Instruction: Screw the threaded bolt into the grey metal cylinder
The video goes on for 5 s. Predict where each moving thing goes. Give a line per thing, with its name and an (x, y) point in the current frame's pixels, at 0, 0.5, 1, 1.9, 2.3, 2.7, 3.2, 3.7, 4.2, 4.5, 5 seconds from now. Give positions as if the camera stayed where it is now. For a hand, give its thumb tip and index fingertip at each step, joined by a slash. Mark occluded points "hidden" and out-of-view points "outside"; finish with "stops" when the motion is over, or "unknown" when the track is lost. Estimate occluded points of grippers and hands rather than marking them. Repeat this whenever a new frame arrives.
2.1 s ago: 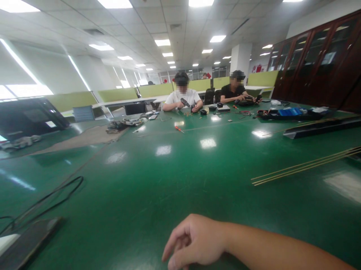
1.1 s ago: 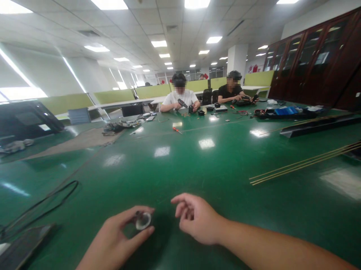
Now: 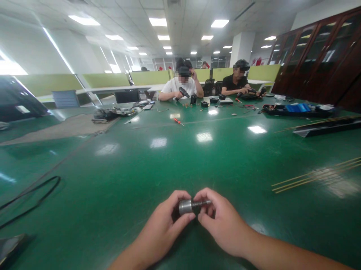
right hand: (202, 216)/(194, 205) (200, 216)/(194, 209) (199, 214)/(196, 211) (198, 211)/(196, 209) (197, 209)/(197, 208) (197, 208)/(197, 208) (198, 207)/(199, 208) (198, 206)/(199, 207) stops

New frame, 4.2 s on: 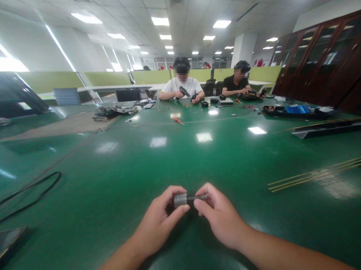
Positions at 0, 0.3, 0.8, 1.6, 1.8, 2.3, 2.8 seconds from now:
left hand: (187, 205)/(186, 196) (187, 205)/(186, 197) (186, 204)/(186, 196) (184, 202)/(184, 193) (184, 202)/(184, 193) (182, 200)/(182, 192) (181, 200)/(180, 192)
right hand: (196, 202)/(197, 203) (196, 202)/(198, 204) (196, 201)/(197, 202) (196, 198)/(198, 200) (196, 197)/(198, 198) (197, 195)/(199, 197) (198, 194)/(199, 196)

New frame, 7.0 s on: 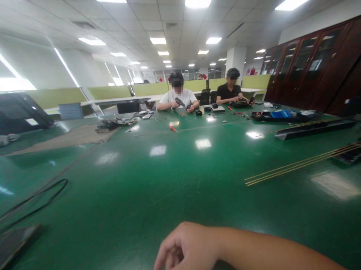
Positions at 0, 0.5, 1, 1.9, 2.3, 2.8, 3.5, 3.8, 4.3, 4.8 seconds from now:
grey metal cylinder with shaft: hidden hidden (145, 219) (171, 197) (171, 197) (173, 200) stops
threaded metal bolt: hidden hidden (142, 207) (187, 192) (188, 194) (190, 199) stops
right hand: outside outside (174, 218)/(172, 206) (187, 207)/(182, 184) (186, 208)/(180, 195) (184, 206)/(182, 203) (184, 207)/(183, 205) stops

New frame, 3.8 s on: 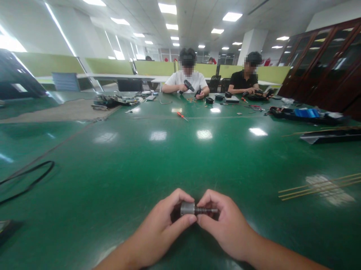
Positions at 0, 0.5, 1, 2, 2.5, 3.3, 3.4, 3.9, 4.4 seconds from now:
grey metal cylinder with shaft: (188, 208) (187, 208) (187, 207) (185, 205) (185, 205) (184, 204) stops
left hand: (194, 215)/(194, 208) (194, 214)/(193, 207) (193, 214)/(193, 208) (192, 210)/(191, 205) (192, 211)/(190, 205) (191, 209)/(189, 203) stops
right hand: (200, 218)/(201, 217) (200, 218)/(202, 216) (200, 218)/(202, 216) (197, 212)/(200, 214) (197, 213)/(201, 214) (198, 212)/(201, 212) (198, 211)/(203, 213) stops

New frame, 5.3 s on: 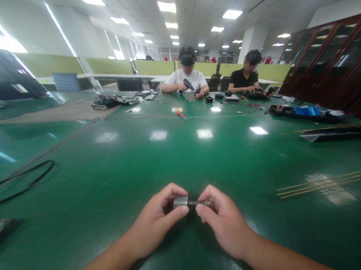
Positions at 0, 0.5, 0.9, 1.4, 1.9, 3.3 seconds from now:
grey metal cylinder with shaft: (180, 201) (180, 200) (180, 200) (179, 200) (177, 199) (170, 185)
left hand: (189, 206)/(186, 200) (188, 205)/(186, 200) (187, 205)/(185, 198) (187, 204)/(185, 198) (185, 203)/(183, 198) (175, 187)/(161, 189)
right hand: (198, 207)/(201, 210) (198, 206)/(201, 210) (198, 207)/(202, 208) (198, 205)/(203, 208) (198, 205)/(202, 208) (205, 196)/(203, 221)

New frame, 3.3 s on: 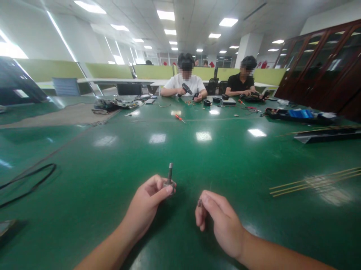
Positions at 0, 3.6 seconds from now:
right hand: (202, 194)/(199, 219) outside

